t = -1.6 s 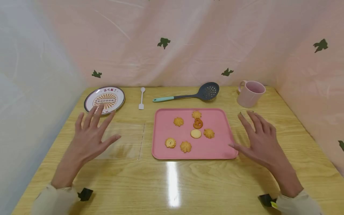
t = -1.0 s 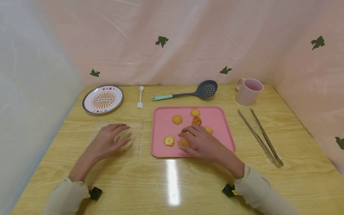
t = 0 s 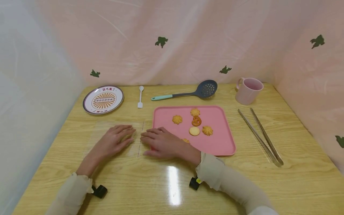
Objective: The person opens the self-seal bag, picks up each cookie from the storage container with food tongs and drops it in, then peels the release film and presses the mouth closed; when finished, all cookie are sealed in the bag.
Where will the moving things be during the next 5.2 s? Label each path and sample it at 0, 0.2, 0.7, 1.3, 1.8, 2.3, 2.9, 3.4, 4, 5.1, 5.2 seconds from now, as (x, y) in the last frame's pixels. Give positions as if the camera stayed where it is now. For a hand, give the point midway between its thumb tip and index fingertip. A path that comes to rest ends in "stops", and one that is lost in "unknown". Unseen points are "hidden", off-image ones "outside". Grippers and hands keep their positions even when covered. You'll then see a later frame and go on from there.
metal food tongs: (263, 137) (263, 137) (263, 137) (263, 137) (263, 137) (263, 137) (263, 137) (263, 137) (263, 137) (259, 129) (258, 130)
left hand: (134, 136) (135, 136) (136, 136) (134, 136) (130, 131) stops
right hand: (143, 146) (141, 146) (141, 147) (141, 146) (142, 147) (141, 145) (142, 143) (160, 136) (194, 129) (260, 129) (261, 130)

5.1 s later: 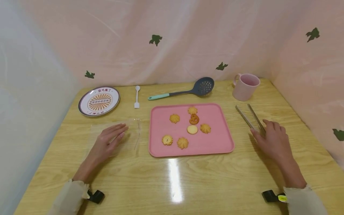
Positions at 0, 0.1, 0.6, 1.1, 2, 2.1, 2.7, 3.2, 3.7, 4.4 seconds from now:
metal food tongs: (256, 125) (256, 126) (257, 127) (257, 127) (250, 124) (249, 124) (229, 123) (212, 124) (202, 124) (197, 123)
right hand: (258, 125) (259, 126) (259, 129) (259, 129) (254, 128) (252, 127) (234, 127) (218, 126) (207, 125) (201, 126)

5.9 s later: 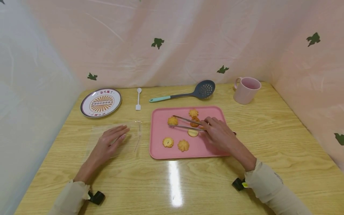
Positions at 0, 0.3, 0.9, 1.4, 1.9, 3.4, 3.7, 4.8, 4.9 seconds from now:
metal food tongs: (195, 126) (191, 127) (178, 130) (166, 133) (157, 135) (143, 137) (143, 137) (167, 133) (170, 132)
golden flower-shaped cookie: (173, 121) (168, 123) (154, 128) (142, 132) (133, 134) hidden hidden (123, 141) (123, 141)
right hand: (200, 129) (196, 129) (184, 132) (172, 134) (163, 136) (147, 137) (148, 137) (172, 134) (175, 134)

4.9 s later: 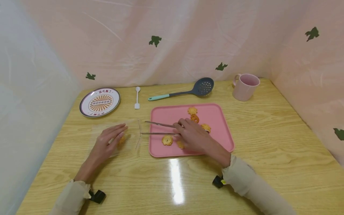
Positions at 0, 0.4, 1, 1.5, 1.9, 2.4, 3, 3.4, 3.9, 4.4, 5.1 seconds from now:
metal food tongs: (169, 130) (185, 126) (202, 121) (214, 120) stops
right hand: (175, 132) (189, 128) (208, 125) (218, 123) stops

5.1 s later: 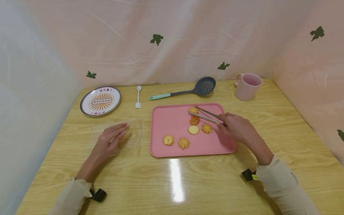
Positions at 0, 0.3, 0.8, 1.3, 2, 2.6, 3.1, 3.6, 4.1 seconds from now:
metal food tongs: (216, 119) (216, 119) (213, 118) (209, 118) (201, 117) (189, 120) (177, 124) (167, 126) (159, 131)
golden flower-shaped cookie: (193, 110) (193, 111) (190, 111) (187, 110) (178, 111) (166, 115) (154, 120) (144, 125) (136, 131)
right hand: (220, 124) (220, 123) (218, 123) (214, 122) (206, 122) (194, 124) (185, 126) (175, 130) (167, 133)

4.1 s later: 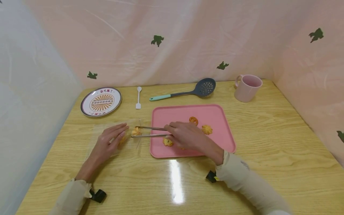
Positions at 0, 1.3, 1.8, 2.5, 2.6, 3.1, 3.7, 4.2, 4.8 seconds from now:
metal food tongs: (159, 132) (149, 135) (149, 135) (164, 134) (167, 132) (183, 128) (204, 125) (215, 128) (218, 128)
golden flower-shaped cookie: (136, 131) (127, 135) stops
right hand: (167, 134) (155, 135) (154, 136) (169, 135) (172, 134) (189, 131) (209, 129) (221, 132) (223, 132)

